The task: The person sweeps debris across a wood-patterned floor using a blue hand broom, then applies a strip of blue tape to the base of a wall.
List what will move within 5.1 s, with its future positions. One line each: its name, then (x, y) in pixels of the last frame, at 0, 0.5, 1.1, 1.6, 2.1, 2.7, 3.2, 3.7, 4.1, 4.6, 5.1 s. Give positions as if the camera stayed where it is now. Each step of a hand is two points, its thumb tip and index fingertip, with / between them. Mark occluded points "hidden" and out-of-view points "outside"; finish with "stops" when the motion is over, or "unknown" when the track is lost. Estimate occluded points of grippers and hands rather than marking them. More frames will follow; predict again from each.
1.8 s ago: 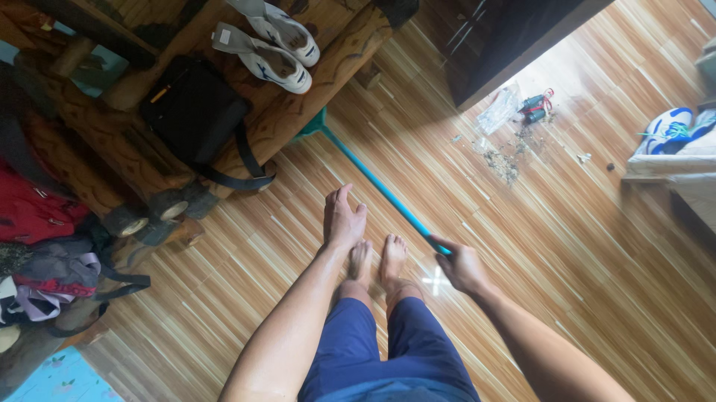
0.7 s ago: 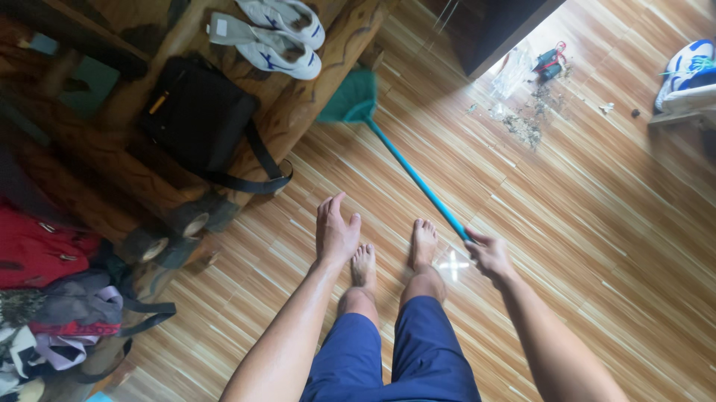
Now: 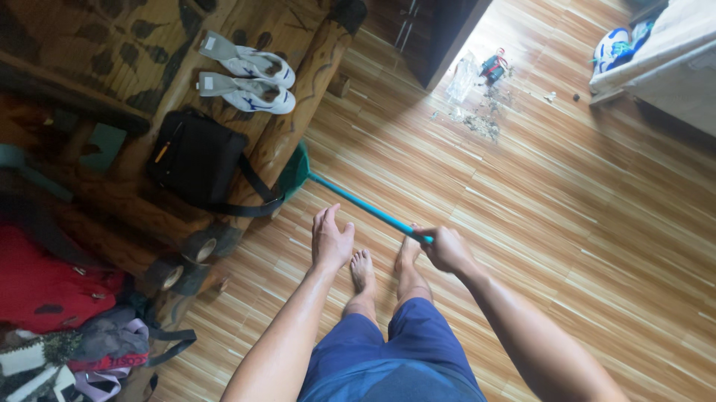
teal hand broom: (347, 195) (489, 158) (502, 124) (442, 37) outside outside (426, 55) outside (414, 66) (468, 88) (492, 96)
weathered wooden door: (447, 33) (447, 33) (447, 33) (447, 33) (447, 33) (447, 33) (447, 33) (447, 33) (447, 33) outside outside
left hand: (351, 224)/(336, 204) (398, 207)/(384, 186) (446, 146)/(431, 122) (405, 71)/(392, 49) outside (375, 2)/outside (381, 7)/outside (368, 6)/outside outside outside outside
right hand: (422, 243)/(415, 232) (562, 207)/(550, 196) (570, 206)/(564, 188) (498, 113)/(489, 110) (451, 25)/(456, 22) (429, 33)/(435, 39) (452, 127)/(454, 121) (413, 25)/(415, 24) (442, 136)/(441, 130) (506, 167)/(507, 154) (540, 169)/(537, 161)

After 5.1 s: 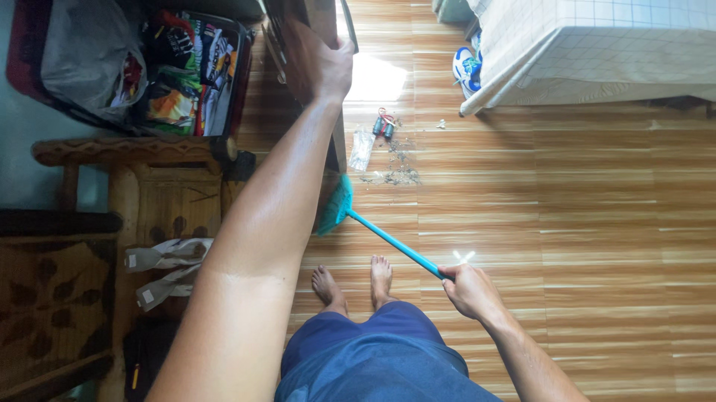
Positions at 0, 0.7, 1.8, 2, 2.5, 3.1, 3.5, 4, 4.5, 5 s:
teal hand broom: (378, 232) (379, 210) (333, 211) (317, 181) (317, 183) (347, 227) (356, 213) (342, 249) (353, 183) (352, 101)
weathered wooden door: (315, 61) (250, 64) (301, 65) (310, 55) (305, 51) (251, 67) (232, 75) (199, 82) (183, 75) (157, 75)
clear plastic wrapper: (361, 150) (361, 150) (361, 150) (361, 150) (361, 150) (361, 150) (361, 150) (361, 150) (361, 150) (369, 82)
black cylinders with red wires: (384, 126) (384, 126) (384, 126) (384, 126) (384, 126) (384, 126) (384, 126) (384, 126) (384, 126) (394, 98)
thin reddish loop: hidden hidden hidden hidden hidden hidden hidden (324, 208) (327, 147) (330, 89)
left hand: (340, 41)/(289, 9) (251, 67)/(216, 50) (319, 59)/(273, 42) (330, 50)/(263, 5) (321, 59)/(275, 31) (263, 87)/(242, 75) (236, 94)/(222, 83) (198, 102)/(173, 94) (185, 115)/(210, 150) (217, 112)/(219, 134)
right hand: (444, 280)/(440, 268) (455, 252)/(447, 238) (398, 251)/(394, 238) (368, 228)/(365, 217) (335, 207)/(334, 200) (418, 259)/(408, 250) (424, 233)/(411, 229) (396, 271)/(403, 275) (394, 192)/(386, 188) (402, 140)/(391, 129)

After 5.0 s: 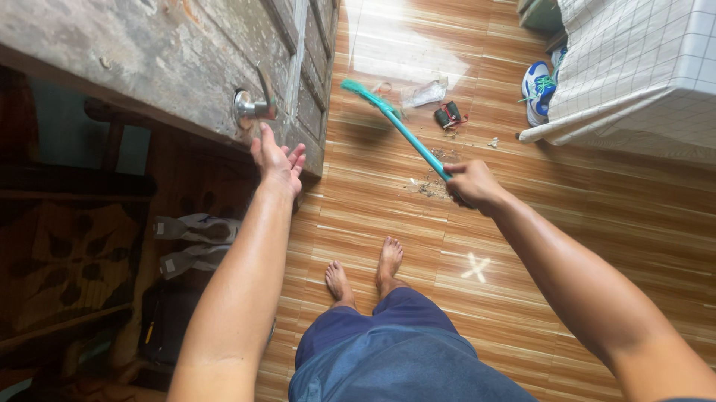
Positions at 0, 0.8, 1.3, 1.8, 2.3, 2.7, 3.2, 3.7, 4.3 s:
teal hand broom: (405, 132) (416, 125) (477, 218) (442, 234) (427, 110) (469, 153) (492, 223) (479, 106) (541, 155)
weathered wooden door: (207, 67) (195, 35) (212, 41) stops
clear plastic wrapper: (425, 94) (428, 58) stops
black cylinders with red wires: (449, 115) (451, 100) (451, 100) (451, 100) (449, 100) (458, 73) stops
pile of dirt and crumbs: (431, 186) (431, 186) (431, 186) (431, 186) (427, 83) (448, 53) (448, 53) (469, 47) (471, 44)
thin reddish loop: (381, 88) (390, 65) stops
left hand: (261, 124)/(259, 140) (323, 122)/(304, 127) (405, 118)/(397, 110) (402, 139)/(401, 125) (411, 126)/(412, 112) (424, 117)/(425, 104) (434, 132)/(437, 118) (445, 109)/(442, 95) (478, 96)/(474, 84)
right hand: (449, 188)/(440, 169) (455, 171)/(449, 160) (528, 280)/(514, 269) (459, 253)/(458, 259) (435, 133)/(433, 136) (482, 210)/(477, 201) (499, 241)/(497, 246) (477, 141)/(477, 146) (508, 194)/(526, 190)

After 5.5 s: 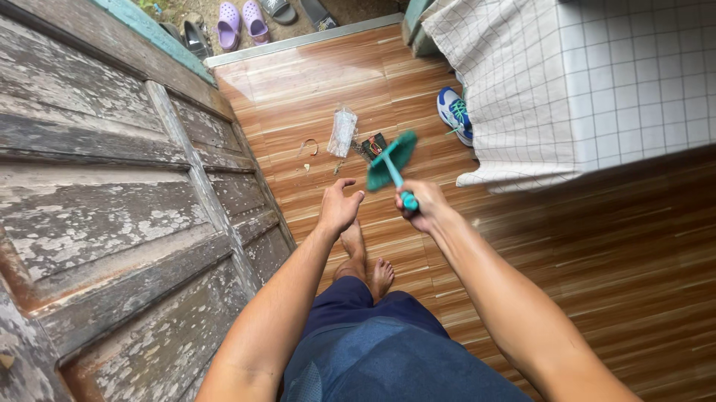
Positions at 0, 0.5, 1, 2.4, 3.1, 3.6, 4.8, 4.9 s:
teal hand broom: (394, 174) (355, 73) (357, 162) (291, 108) (280, 20) (376, 189) outside (352, 7)
clear plastic wrapper: (342, 132) (280, 79) (266, 65) (266, 65) (264, 35) (284, 20) hidden hidden
black cylinders with red wires: (374, 146) (317, 60) (312, 53) (312, 53) (312, 53) (312, 53) outside outside
pile of dirt and crumbs: (360, 156) (324, 151) (324, 151) (324, 151) (324, 151) (324, 151) hidden hidden
left hand: (361, 195)/(352, 182) (310, 170)/(299, 160) (299, 166)/(289, 158) (210, 217)/(199, 255) (214, 228)/(202, 256) (253, 231)/(227, 258) (321, 155)/(297, 172) (324, 149)/(300, 165)
right hand: (400, 188)/(401, 191) (371, 80)/(370, 85) (420, 219)/(409, 188) (327, 86)/(322, 87) (342, 45)/(325, 31) (450, 166)/(423, 166) (435, 21)/(423, 5) (413, 49)/(400, 32)

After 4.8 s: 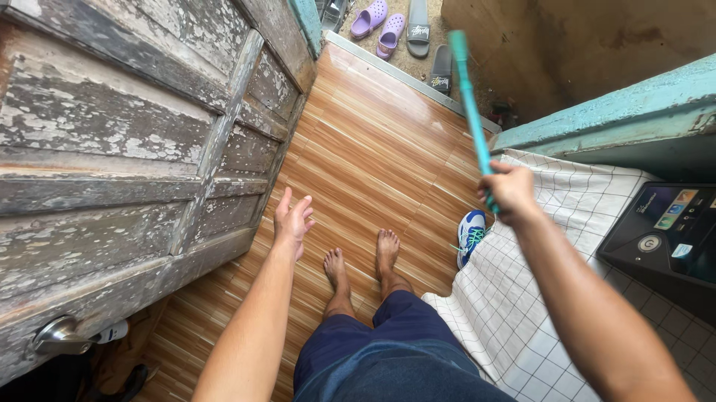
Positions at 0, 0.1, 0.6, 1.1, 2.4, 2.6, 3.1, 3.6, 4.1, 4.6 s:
teal hand broom: (472, 117) (432, 117) (426, 102) (449, 130) (447, 154) (452, 147) (477, 131) (453, 119) (443, 112) (385, 71)
left hand: (309, 199)/(286, 190) (315, 197)/(293, 187) (329, 180)/(308, 169) (359, 160)/(338, 144) (363, 123)/(352, 105) (365, 122)/(355, 103) (366, 124)/(354, 104) (372, 127)/(361, 107) (364, 124)/(350, 106) (360, 126)/(346, 111)
right hand: (481, 183)/(488, 162) (446, 187)/(452, 165) (454, 150)/(454, 132) (457, 213)/(464, 193) (440, 231)/(449, 219) (453, 211)/(461, 200) (452, 200)/(467, 189) (441, 194)/(453, 180) (453, 192)/(460, 178) (398, 148)/(403, 134)

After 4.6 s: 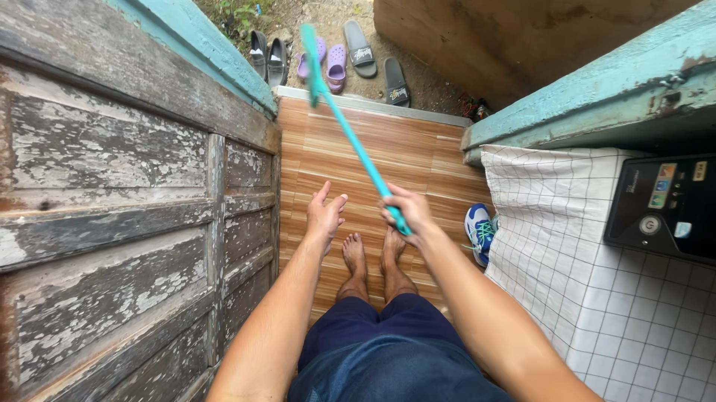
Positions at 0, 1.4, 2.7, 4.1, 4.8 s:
teal hand broom: (349, 134) (317, 206) (444, 160) (457, 247) (470, 291)
left hand: (345, 197)/(326, 182) (316, 200)/(300, 188) (351, 173)/(335, 158) (423, 209)/(422, 187) (422, 223)/(428, 202)
right hand: (387, 202)/(386, 183) (364, 240)/(355, 229) (471, 207)/(472, 191) (425, 325)/(443, 306) (417, 329)/(436, 326)

